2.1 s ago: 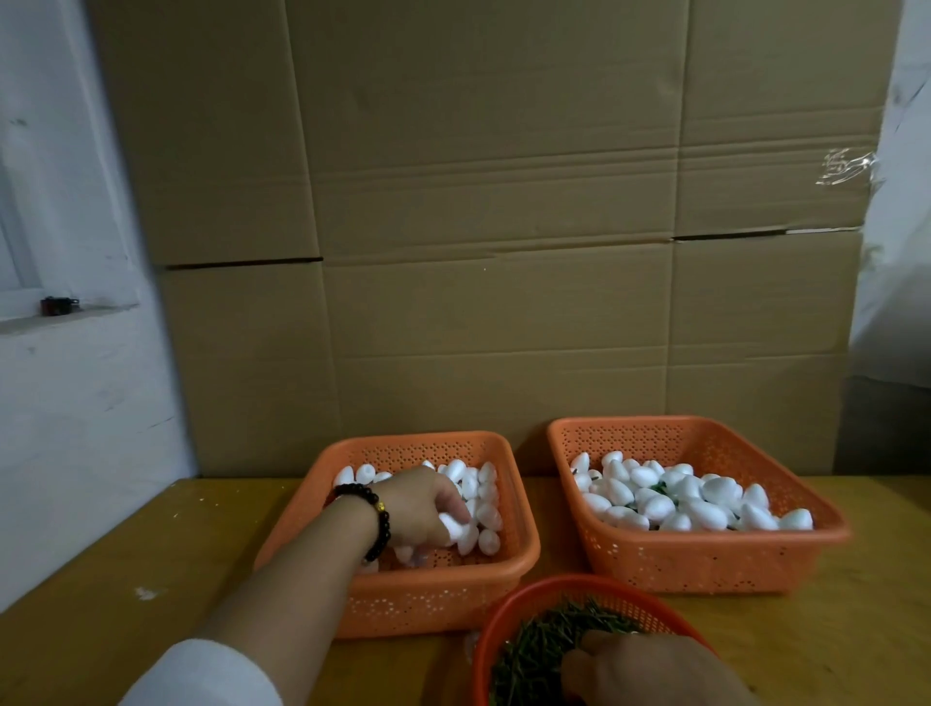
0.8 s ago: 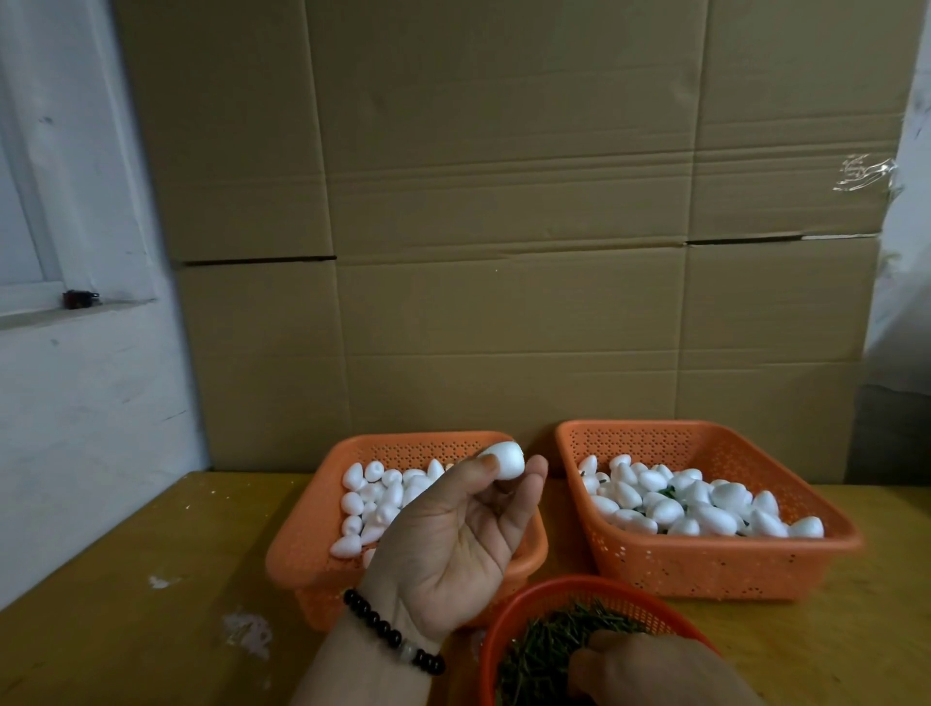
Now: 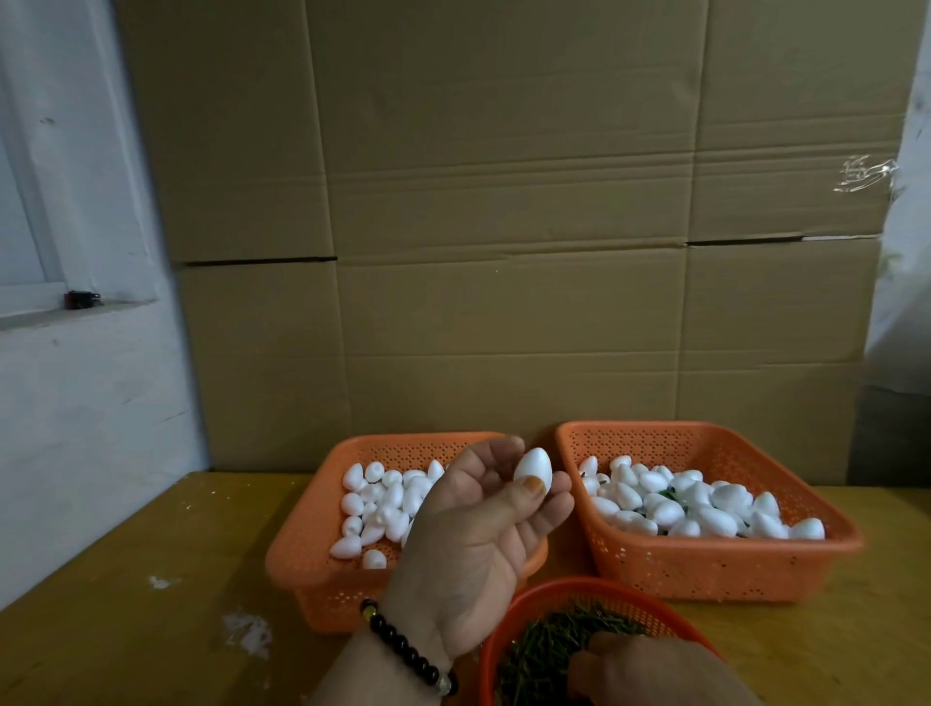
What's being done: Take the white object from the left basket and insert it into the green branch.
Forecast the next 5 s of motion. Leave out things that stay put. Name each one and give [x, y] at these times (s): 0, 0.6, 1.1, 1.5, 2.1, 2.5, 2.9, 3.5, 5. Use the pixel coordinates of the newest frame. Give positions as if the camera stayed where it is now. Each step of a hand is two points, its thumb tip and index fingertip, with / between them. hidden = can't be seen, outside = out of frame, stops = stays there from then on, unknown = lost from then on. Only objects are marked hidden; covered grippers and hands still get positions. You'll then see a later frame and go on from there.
white foam bud: hidden hidden hidden [520, 457] [583, 493] [590, 502] [597, 506] [597, 507] [625, 528]

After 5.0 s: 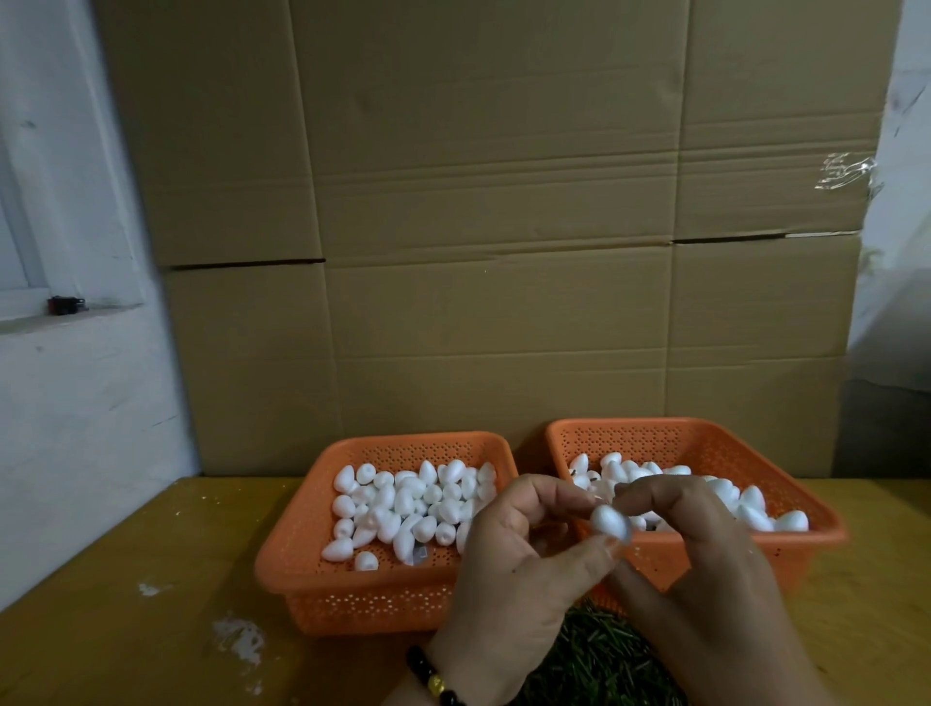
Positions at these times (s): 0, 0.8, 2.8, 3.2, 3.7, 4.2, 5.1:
white foam bud: [610, 524] [716, 471] hidden hidden hidden hidden hidden
white foam bud: hidden hidden hidden hidden [523, 504] [507, 509] [529, 523]
left hand: [637, 548]/[609, 507] [515, 480]/[508, 470] unknown
right hand: [582, 537]/[614, 516] [707, 481]/[725, 488] unknown

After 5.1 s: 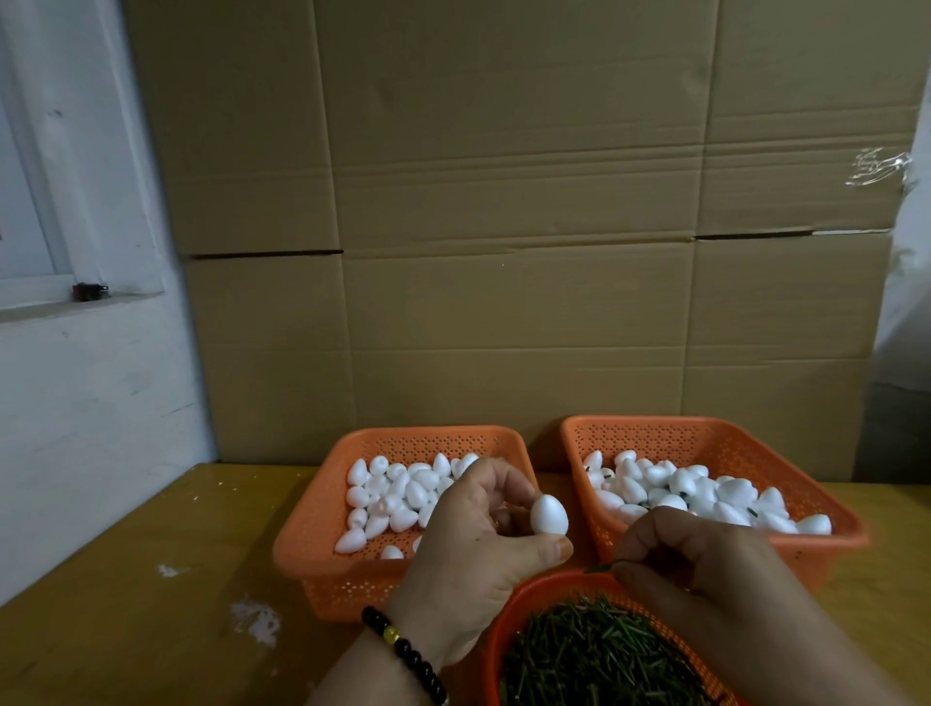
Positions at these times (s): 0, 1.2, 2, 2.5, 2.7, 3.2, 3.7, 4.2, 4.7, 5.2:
white foam bud: [548, 517] [557, 509] [575, 522] [577, 523] [579, 525] [582, 527] [574, 517] [589, 520] [606, 520] [721, 495]
short green stem: [601, 569] [612, 511] [609, 525] [610, 527] [610, 527] [611, 528] [598, 521] [596, 519] [604, 504] [706, 479]
left hand: [577, 553]/[550, 502] [564, 516]/[573, 493] [599, 546]/[588, 509] [591, 542]/[588, 509] [598, 547]/[592, 508] [600, 548]/[594, 512] [584, 545]/[592, 502] [595, 552]/[610, 515] [613, 549]/[656, 540] [595, 547]/[597, 532]
right hand: [615, 581]/[618, 590] [641, 537]/[627, 513] [628, 542]/[614, 529] [625, 543]/[611, 530] [625, 541]/[611, 533] [612, 528]/[613, 533] [601, 568]/[604, 505] [599, 561]/[598, 513] [597, 549]/[597, 517] [704, 507]/[725, 498]

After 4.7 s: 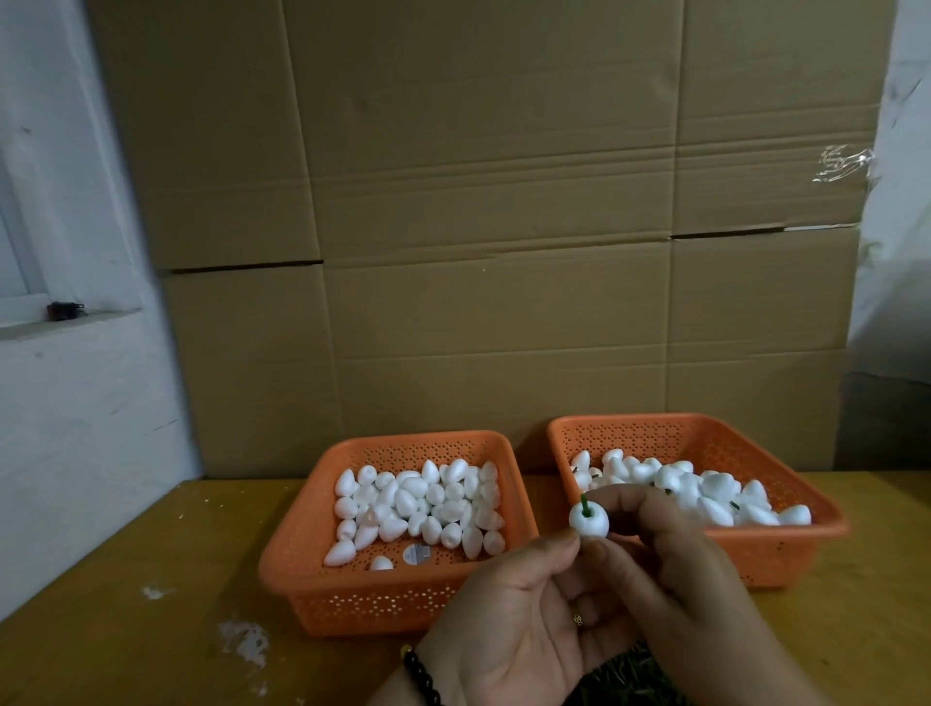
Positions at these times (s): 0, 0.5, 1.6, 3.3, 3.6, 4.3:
white foam bud: [588, 521] [703, 490] hidden hidden hidden hidden
short green stem: [585, 505] [688, 475] hidden hidden hidden hidden
left hand: [595, 550]/[638, 539] [579, 548]/[581, 533] unknown
right hand: [580, 550]/[578, 519] [687, 503]/[707, 493] unknown

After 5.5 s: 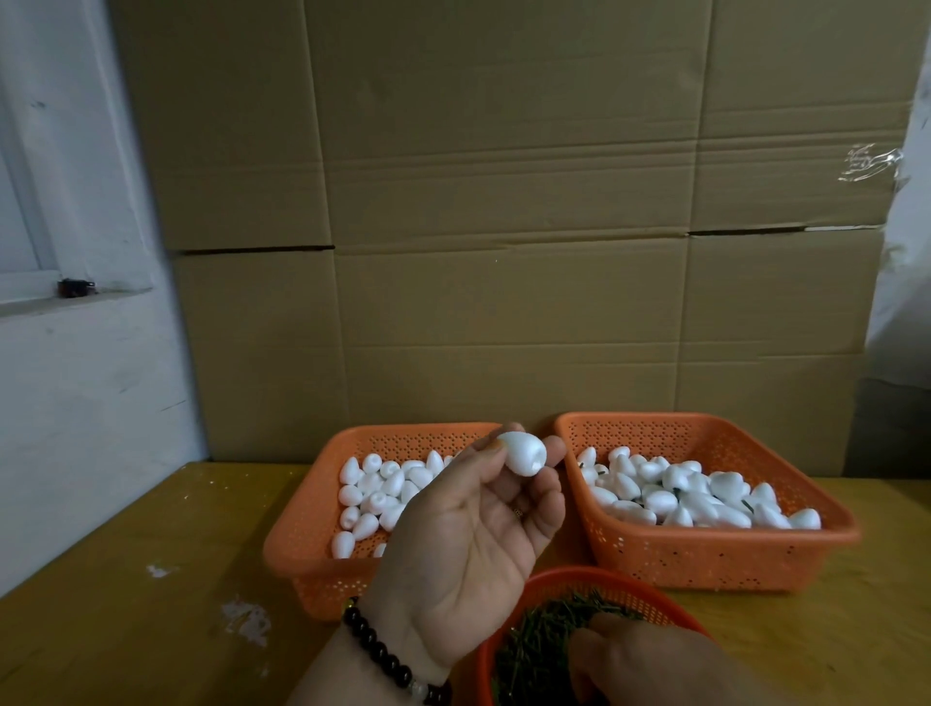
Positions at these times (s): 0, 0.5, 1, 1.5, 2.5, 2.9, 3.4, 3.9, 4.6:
white foam bud: [521, 453] [502, 447] [524, 477] [531, 476] [563, 489] [557, 489] [562, 494] [574, 503] [583, 513]
short green stem: hidden hidden hidden [609, 515] [635, 491] [621, 491] [604, 505] [608, 513] [613, 521]
left hand: [518, 450]/[542, 432] [494, 435]/[540, 443] [530, 480]/[540, 463] [539, 479]/[560, 467] [581, 525]/[593, 477] [576, 512]/[588, 490] [575, 508]/[585, 492] [592, 519]/[597, 498] [603, 526]/[606, 509]

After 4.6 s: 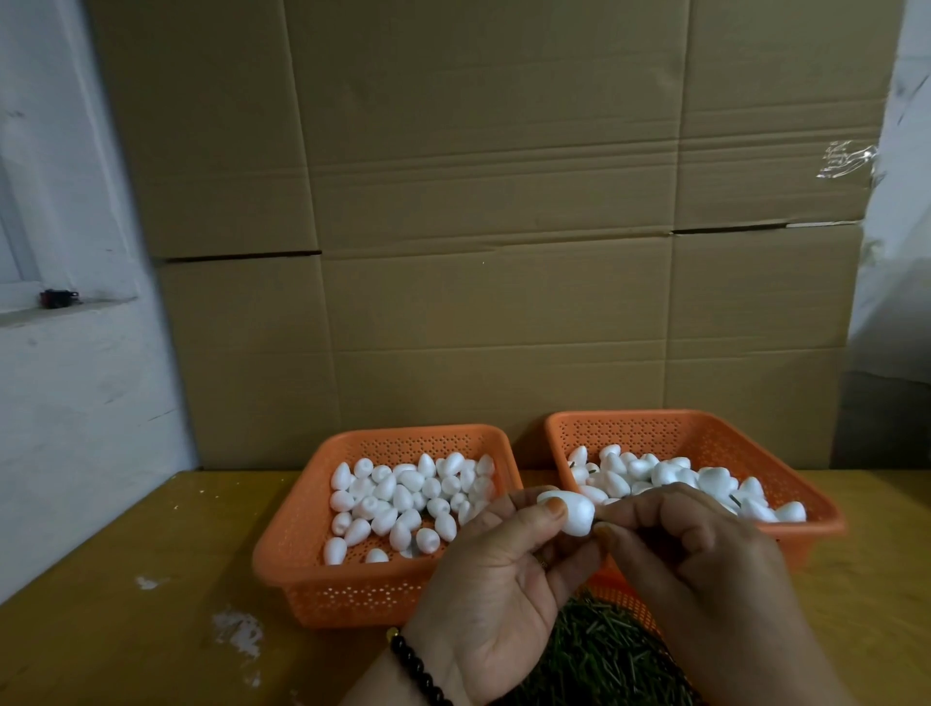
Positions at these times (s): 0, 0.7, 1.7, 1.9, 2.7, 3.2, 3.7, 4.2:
left hand: [587, 525]/[590, 508] [582, 528]/[589, 513] [570, 512]/[585, 508] [575, 514]/[591, 510] [578, 517]/[585, 506] [581, 522]/[582, 507] [580, 522]/[583, 508] [576, 514]/[587, 505]

